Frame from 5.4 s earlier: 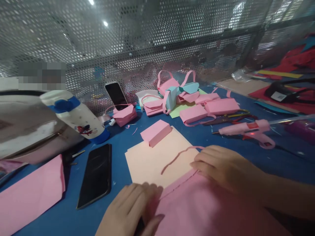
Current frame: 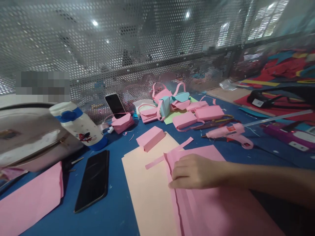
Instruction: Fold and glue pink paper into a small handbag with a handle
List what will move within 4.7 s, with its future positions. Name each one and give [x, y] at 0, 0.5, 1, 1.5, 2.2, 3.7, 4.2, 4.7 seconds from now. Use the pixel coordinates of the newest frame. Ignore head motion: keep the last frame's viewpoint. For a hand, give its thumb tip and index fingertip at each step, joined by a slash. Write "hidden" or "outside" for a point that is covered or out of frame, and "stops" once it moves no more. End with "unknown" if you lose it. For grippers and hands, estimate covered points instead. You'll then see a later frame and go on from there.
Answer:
pink paper sheet: [214, 197] [217, 199] [223, 205] [223, 210] [171, 188] [167, 185] stops
right hand: [175, 181]/[171, 184] [174, 176]/[170, 179] [173, 176]/[171, 178] outside [188, 219]/[194, 220] [193, 211]/[193, 220] [191, 210]/[192, 218] [192, 212]/[193, 220]

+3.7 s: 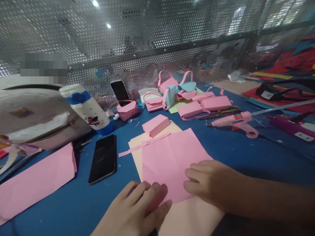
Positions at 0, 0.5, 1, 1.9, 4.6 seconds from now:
pink paper sheet: [172, 164] [174, 166] [174, 165] [176, 165] [183, 165]
left hand: [157, 212]/[173, 199] [134, 213]/[156, 214] [160, 194]/[161, 201] [156, 207]/[171, 197] outside/[186, 202]
right hand: [196, 186]/[195, 193] [193, 185]/[194, 192] [194, 187]/[196, 193] [200, 201]/[192, 200] [246, 207]/[227, 191]

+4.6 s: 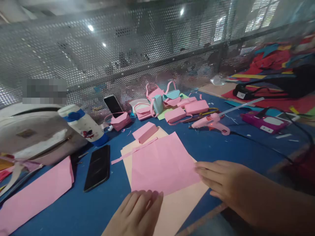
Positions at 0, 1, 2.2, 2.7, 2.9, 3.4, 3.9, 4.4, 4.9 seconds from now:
pink paper sheet: [162, 165] [163, 161] [158, 170] [160, 165] [158, 164] [165, 190] [166, 209] [188, 194] [185, 188]
left hand: outside/[164, 196] [196, 190]/[202, 176] [123, 232]/[135, 212] [177, 199]/[170, 187] [180, 202]/[170, 195] [155, 205]/[139, 224] [140, 185]/[130, 190] [154, 170]/[152, 175] [146, 175]/[156, 176]
right hand: [209, 194]/[198, 183] [211, 175]/[200, 177] [196, 182]/[200, 189] [191, 193]/[190, 191] [185, 183]/[186, 187] [159, 182]/[174, 173] [178, 161]/[185, 159] [169, 163]/[166, 166] [163, 161]/[161, 169]

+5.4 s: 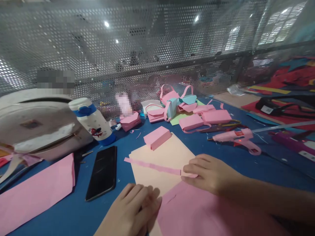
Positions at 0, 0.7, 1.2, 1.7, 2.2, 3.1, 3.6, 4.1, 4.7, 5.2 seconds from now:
pink paper sheet: [209, 211] [205, 212] [203, 207] [203, 206] [208, 210] [202, 223] [193, 217] [188, 218] [189, 222] [201, 229]
left hand: [150, 209]/[162, 200] [151, 214]/[162, 200] [153, 214]/[163, 203] [153, 215]/[163, 201] [147, 212]/[160, 207] [171, 185]/[179, 183] [168, 180]/[170, 182] [154, 183]/[157, 185] [169, 176]/[174, 179] [170, 191]/[176, 186]
right hand: [189, 178]/[183, 177] [181, 181]/[177, 182] [198, 167]/[189, 167] [218, 171]/[192, 166] [228, 169]/[205, 161] [193, 170]/[192, 175] [191, 168]/[190, 172] [189, 168]/[188, 173] [188, 172]/[185, 175] [190, 179]/[183, 176]

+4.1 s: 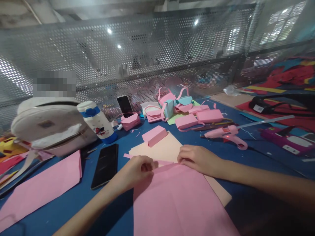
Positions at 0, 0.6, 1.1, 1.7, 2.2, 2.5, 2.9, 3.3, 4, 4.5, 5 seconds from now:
pink paper sheet: [177, 202] [178, 205] [186, 209] [187, 211] [185, 220] [196, 222] [207, 219] [199, 215] [194, 220] [184, 224] [189, 215]
left hand: [150, 174]/[152, 175] [162, 168]/[167, 170] [162, 179]/[168, 175] [161, 184]/[170, 178] [174, 165]/[164, 185] [177, 166]/[160, 182] [167, 198]/[144, 227] [140, 201]/[130, 226] [152, 175]/[135, 193] [141, 187]/[120, 208] [142, 184]/[124, 211]
right hand: [181, 161]/[180, 165] [179, 164]/[177, 167] [180, 170]/[174, 168] [196, 155]/[190, 155] [173, 163]/[173, 165] [175, 156]/[179, 157] [181, 156]/[187, 154] [188, 151]/[193, 154] [178, 164]/[178, 167] [200, 167]/[204, 173] [219, 157]/[226, 163]

